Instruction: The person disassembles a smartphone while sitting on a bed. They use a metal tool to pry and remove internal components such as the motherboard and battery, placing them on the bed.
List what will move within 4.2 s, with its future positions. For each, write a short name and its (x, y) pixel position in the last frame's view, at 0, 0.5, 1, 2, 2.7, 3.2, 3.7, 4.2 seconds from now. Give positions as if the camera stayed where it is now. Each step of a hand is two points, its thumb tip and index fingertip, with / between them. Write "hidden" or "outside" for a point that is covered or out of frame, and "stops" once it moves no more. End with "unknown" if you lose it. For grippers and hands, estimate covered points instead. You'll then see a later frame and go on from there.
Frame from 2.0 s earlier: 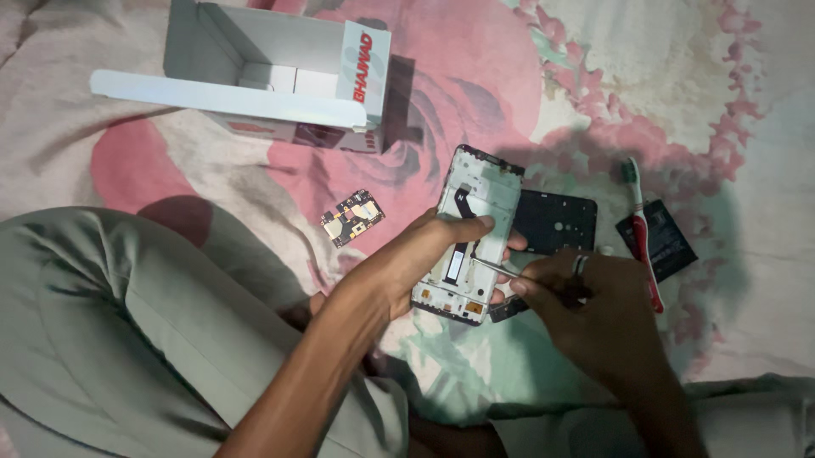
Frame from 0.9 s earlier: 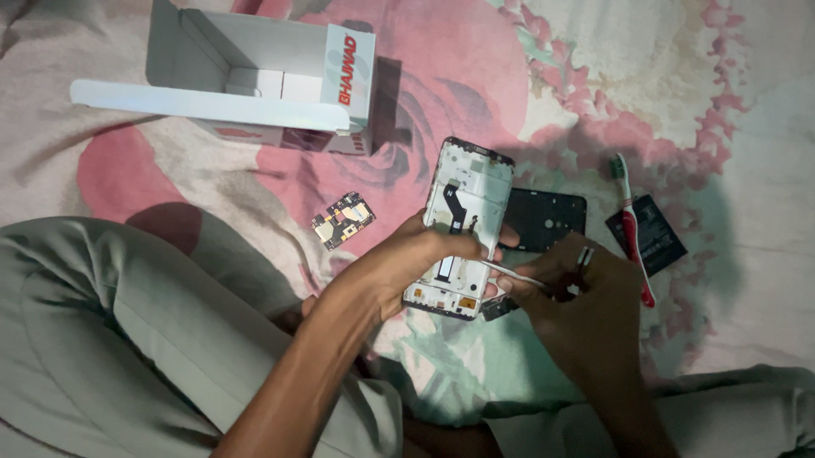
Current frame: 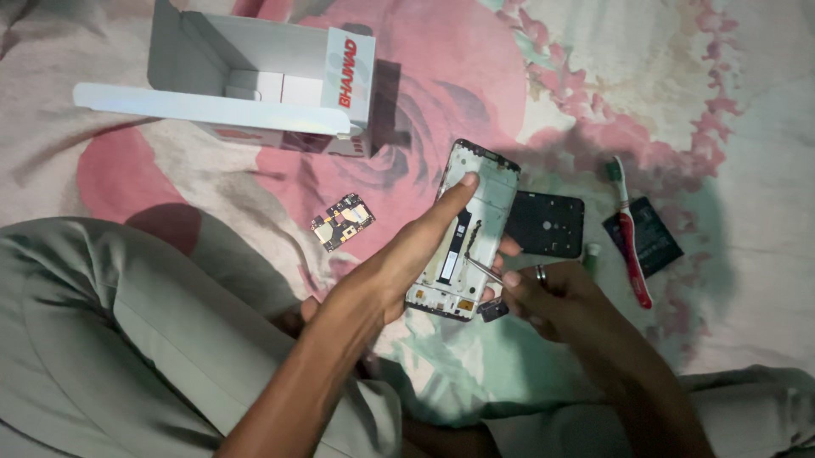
thin metal screwdriver: (508, 282) (514, 276) (513, 282) (521, 284) (527, 283) (524, 278) (534, 279) (542, 263)
left hand: (466, 176)/(506, 221) (439, 164)/(504, 223) (444, 167)/(509, 246) (444, 170)/(511, 238) (446, 171)/(510, 221) (439, 168)/(507, 211) (441, 169)/(508, 208) (460, 178)/(462, 195)
right hand: (513, 277)/(523, 314) (508, 287)/(530, 296) (505, 288)/(507, 294) (523, 292)/(515, 286) (515, 294)/(531, 295) (515, 282)/(529, 279) (527, 279)/(543, 278) (527, 268)/(536, 261)

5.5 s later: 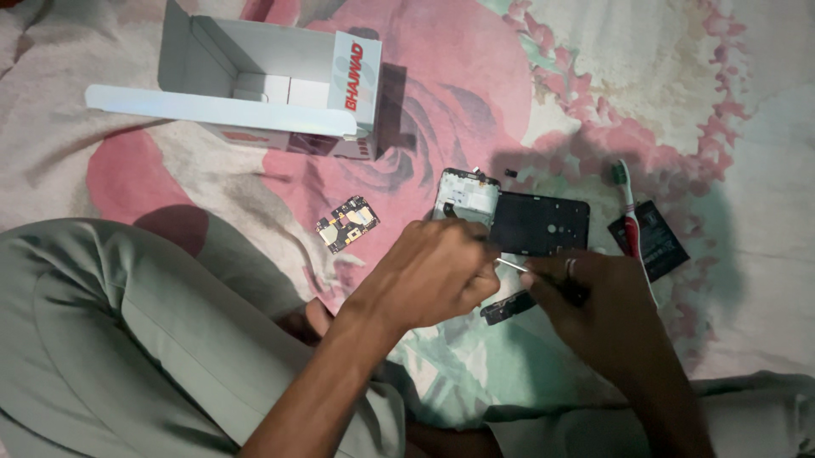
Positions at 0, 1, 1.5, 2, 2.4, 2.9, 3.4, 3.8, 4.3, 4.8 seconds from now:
thin metal screwdriver: (539, 275) (541, 301) (534, 260) (533, 275) (527, 265) (547, 269) (541, 267) (537, 269) (535, 277) (522, 255)
left hand: (479, 275)/(466, 277) (490, 287)/(478, 285) (483, 261)/(480, 259) (492, 279)/(479, 273) (485, 265)/(468, 267) (490, 253)/(497, 237) (491, 260)/(495, 245) (496, 265)/(489, 255) (493, 278)/(482, 273) (491, 252)/(479, 256)
right hand: (527, 282)/(530, 268) (540, 288)/(530, 330) (544, 276)/(535, 263) (523, 272)/(534, 294) (523, 273)/(530, 269) (528, 271)/(531, 261) (529, 271)/(543, 260) (525, 272)/(524, 264) (520, 275)/(523, 274) (529, 265)/(534, 264)

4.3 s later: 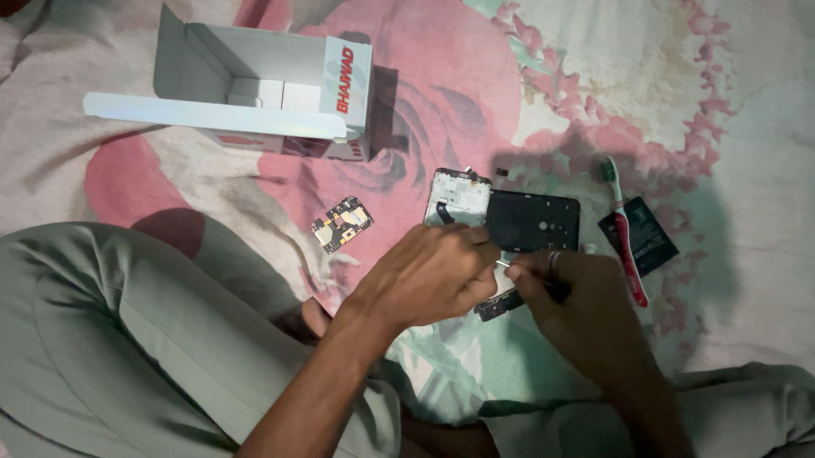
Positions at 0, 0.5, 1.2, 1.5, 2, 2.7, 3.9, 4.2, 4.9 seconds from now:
thin metal screwdriver: (528, 274) (515, 252) (529, 258) (521, 277) (516, 270) (528, 262) (537, 264) (528, 274) (538, 277)
left hand: (486, 276)/(476, 271) (483, 249)/(472, 254) (486, 254)/(486, 248) (481, 267)/(466, 264) (478, 258)/(465, 268) (477, 255)/(468, 254) (475, 252)/(467, 254) (490, 269)/(499, 256) (446, 213)/(443, 208)
right hand: (513, 272)/(516, 272) (521, 262)/(526, 260) (524, 265)/(529, 251) (506, 268)/(506, 268) (503, 268)/(504, 269) (518, 262)/(525, 251) (532, 271)/(526, 270) (508, 273)/(509, 278) (521, 278)/(525, 269)

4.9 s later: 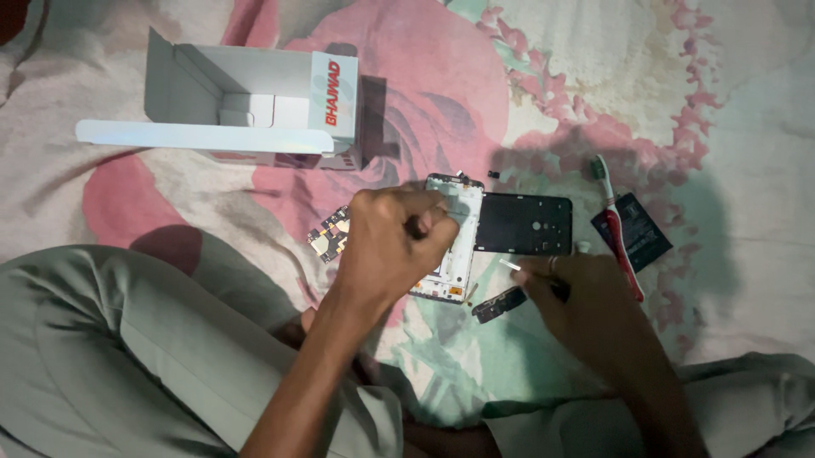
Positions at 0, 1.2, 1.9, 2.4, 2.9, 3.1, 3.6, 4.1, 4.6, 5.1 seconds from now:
white smartphone frame: (450, 242) (478, 254) (464, 224) (446, 203) (446, 202) (447, 201) (449, 204) (452, 214) (450, 205) (453, 211)
thin metal screwdriver: (535, 276) (526, 253) (519, 242) (485, 238) (488, 241) (488, 242) (487, 243) (492, 256) (487, 252) (473, 240)
left hand: (440, 217)/(437, 213) (458, 248)/(433, 242) (456, 226)/(468, 198) (429, 177)/(477, 188) (425, 170)/(479, 184) (423, 168)/(481, 185) (426, 171)/(483, 200) (432, 176)/(485, 202) (428, 167)/(485, 196) (432, 177)/(484, 195)
right hand: (518, 278)/(523, 269) (532, 263)/(534, 263) (525, 249)/(518, 234) (503, 276)/(493, 238) (502, 272)/(496, 238) (503, 272)/(495, 235) (499, 269)/(490, 251) (512, 283)/(486, 248) (497, 271)/(490, 243) (486, 289)/(482, 242)

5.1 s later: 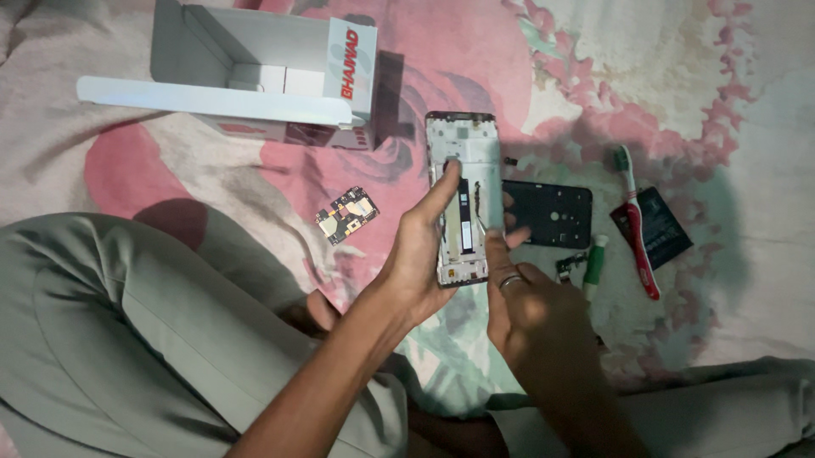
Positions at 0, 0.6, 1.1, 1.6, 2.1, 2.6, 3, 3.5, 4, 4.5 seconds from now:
white smartphone frame: (466, 198) (459, 196) (455, 200) (456, 199) (466, 201) (466, 201) (478, 208) (482, 211) (484, 216) (476, 215)
thin metal screwdriver: (485, 229) (484, 228) (478, 225) (476, 223) (500, 235) (538, 241) (536, 234) (516, 224) (556, 219) (514, 228)
left hand: (446, 162)/(499, 183) (456, 169)/(501, 188) (461, 184)/(497, 197) (459, 181)/(496, 201) (465, 179)/(503, 209) (462, 175)/(492, 200) (481, 189)/(506, 203) (479, 185)/(511, 215) (479, 194)/(505, 208) (482, 205)/(498, 212)
right hand: (496, 280)/(495, 231) (493, 279)/(489, 234) (494, 276)/(484, 229) (496, 266)/(479, 227) (509, 258)/(507, 227) (528, 240)/(536, 211) (535, 241)/(531, 210) (536, 249)/(521, 222) (573, 234)/(566, 205) (526, 246)/(517, 227)

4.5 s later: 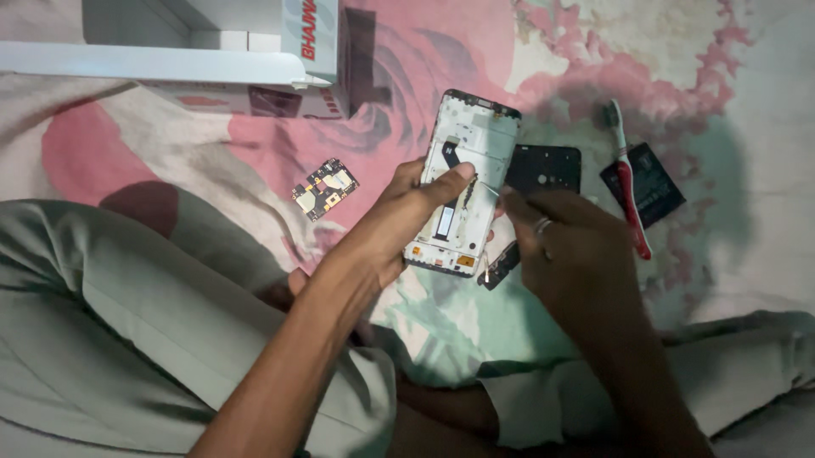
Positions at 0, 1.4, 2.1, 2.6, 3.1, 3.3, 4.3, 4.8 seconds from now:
white smartphone frame: (462, 183) (464, 190) (459, 188) (458, 194) (459, 194) (443, 180) (386, 146) (383, 155)
thin metal screwdriver: (500, 195) (496, 193) (498, 185) (491, 194) (503, 195) (608, 190) (612, 264) (612, 264)
small black speaker module: (502, 266) (502, 266) (502, 266) (502, 266) (502, 266) (502, 266) (497, 282) (506, 280)
left hand: (468, 172)/(485, 179) (473, 179)/(491, 185) (468, 175)/(488, 181) (463, 182)/(455, 176) (466, 179)/(479, 185) (453, 166)/(470, 168) (401, 160)/(412, 130) (393, 169)/(415, 140)
right hand: (514, 212)/(504, 193) (532, 228)/(503, 189) (520, 219)/(502, 191) (524, 249)/(488, 188) (528, 219)/(512, 205) (601, 205)/(598, 180) (487, 295)/(496, 276) (589, 254)/(607, 251)

